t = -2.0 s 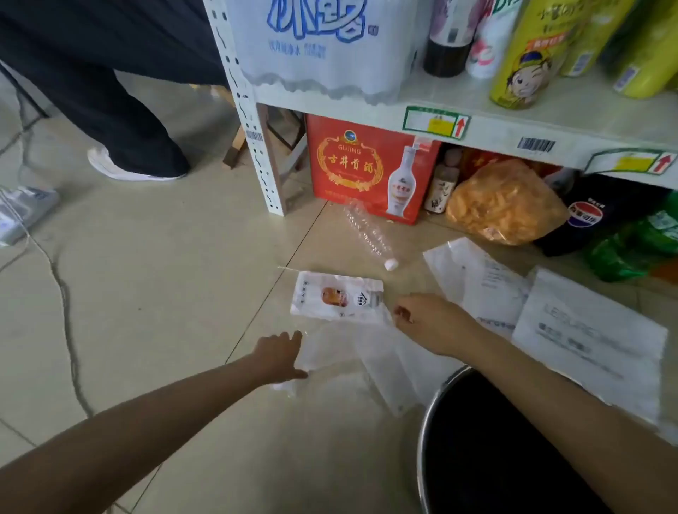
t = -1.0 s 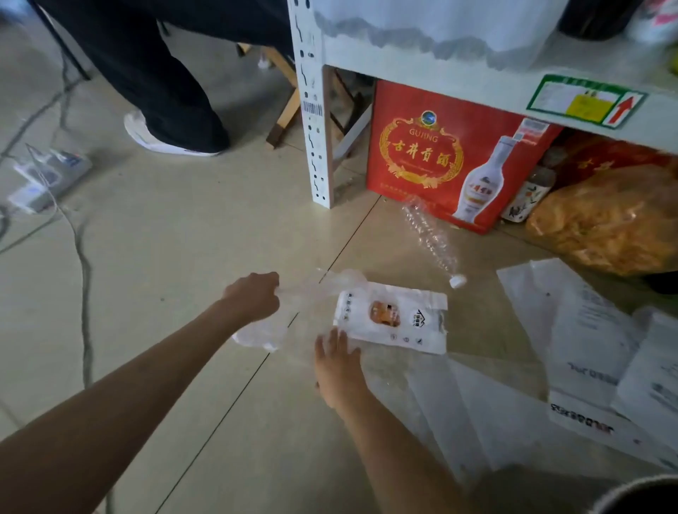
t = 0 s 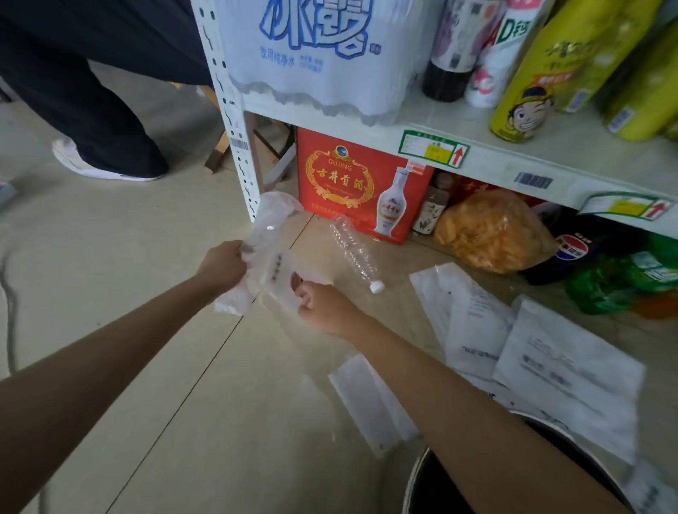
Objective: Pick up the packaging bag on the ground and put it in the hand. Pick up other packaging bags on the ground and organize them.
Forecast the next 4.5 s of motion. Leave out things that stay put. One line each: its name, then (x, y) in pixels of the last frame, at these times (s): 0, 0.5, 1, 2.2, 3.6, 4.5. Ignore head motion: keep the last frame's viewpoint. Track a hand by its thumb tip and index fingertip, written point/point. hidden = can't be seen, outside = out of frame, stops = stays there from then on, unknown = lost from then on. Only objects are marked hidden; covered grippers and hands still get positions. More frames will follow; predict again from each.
bunch of translucent plastic bags: (254, 254) (264, 285) (302, 284) (260, 277) (315, 287) (390, 293)
plain frosted plastic bag: (371, 403) (388, 403) (337, 323) hidden hidden hidden
left hand: (237, 261)/(252, 252) (246, 287)/(256, 284) (302, 255)/(305, 274) (248, 255)/(253, 266) (318, 257)/(320, 278) (372, 291)/(380, 263)
right hand: (303, 309)/(295, 295) (384, 373)/(374, 358) (304, 290)/(297, 274) (273, 256)/(278, 254) (311, 281)/(314, 266) (523, 395)/(520, 360)

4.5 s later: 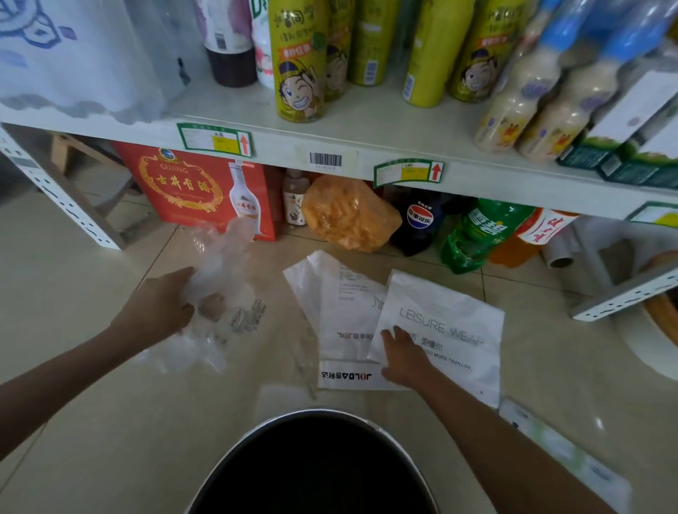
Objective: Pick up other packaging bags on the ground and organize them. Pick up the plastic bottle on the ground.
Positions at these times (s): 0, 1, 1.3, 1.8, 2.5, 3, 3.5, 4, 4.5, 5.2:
bunch of translucent plastic bags: (212, 302) (160, 311) (136, 324) (140, 304) (151, 319) (228, 280) (373, 338) (445, 388) (448, 400) (492, 380)
white Leisure Wear bag: (440, 334) (243, 278) (190, 273) (165, 301) (176, 316) hidden hidden hidden hidden hidden
white JULDA printed bag: (344, 318) (344, 318) (344, 318) (330, 327) (341, 341) (307, 313) (383, 389) (431, 403) (437, 413) hidden
white and green packaging bag: (567, 454) (567, 454) (567, 454) (567, 454) (567, 454) (567, 454) (567, 454) (539, 476) (534, 496) (463, 334)
left hand: (183, 306)/(198, 272) (182, 284)/(194, 278) (173, 262)/(173, 265) (102, 287)/(122, 267) (121, 307)/(136, 286) (213, 254)/(225, 242) (335, 317)/(328, 293) (418, 352)/(415, 323) (426, 356)/(427, 348) (443, 309)/(456, 326)
right hand: (388, 369)/(387, 335) (167, 279)/(168, 265) (151, 323)/(149, 292) (307, 375)/(293, 347) (295, 351)/(296, 354) (220, 278)/(229, 281) (341, 344)/(356, 303) (501, 495)/(525, 459) outside (437, 353)/(420, 330)

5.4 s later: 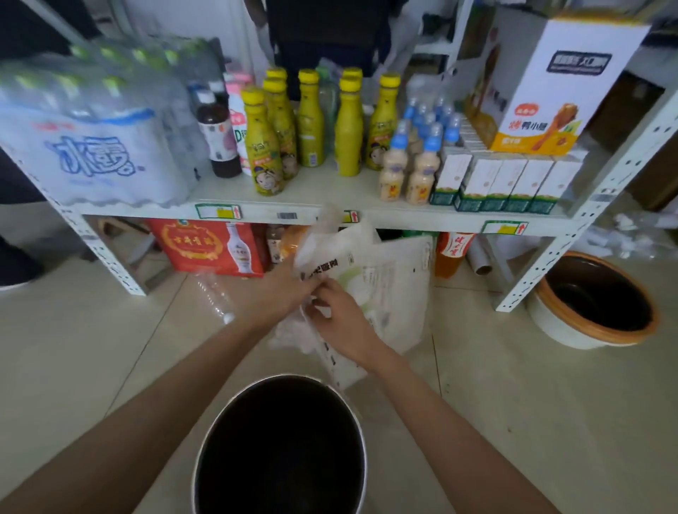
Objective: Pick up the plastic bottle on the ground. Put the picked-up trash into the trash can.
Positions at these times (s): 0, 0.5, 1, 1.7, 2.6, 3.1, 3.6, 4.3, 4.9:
bunch of translucent plastic bags: (355, 302) (159, 310) (82, 354) (125, 343) (132, 320) outside (264, 504) (259, 490) (256, 493)
white and green packaging bag: (350, 297) (132, 315) (42, 361) (90, 350) (149, 280) (221, 410) hidden hidden hidden
clear empty plastic bottle: (215, 297) (213, 296) (211, 295) (228, 302) (245, 223) (302, 378) (309, 447) (290, 484) hidden
left hand: (326, 265)/(321, 254) (42, 290)/(54, 277) outside (34, 333)/(39, 324) outside (34, 355)/(56, 338) (235, 439)/(232, 442) (248, 488)/(239, 463) (229, 482)/(231, 461)
right hand: (304, 300)/(298, 291) (125, 323)/(115, 310) (207, 320)/(209, 314) (226, 320)/(228, 319) (36, 73)/(106, 14) (219, 440)/(252, 345) (295, 452)/(294, 417) (281, 474)/(272, 427) (287, 449)/(283, 423)

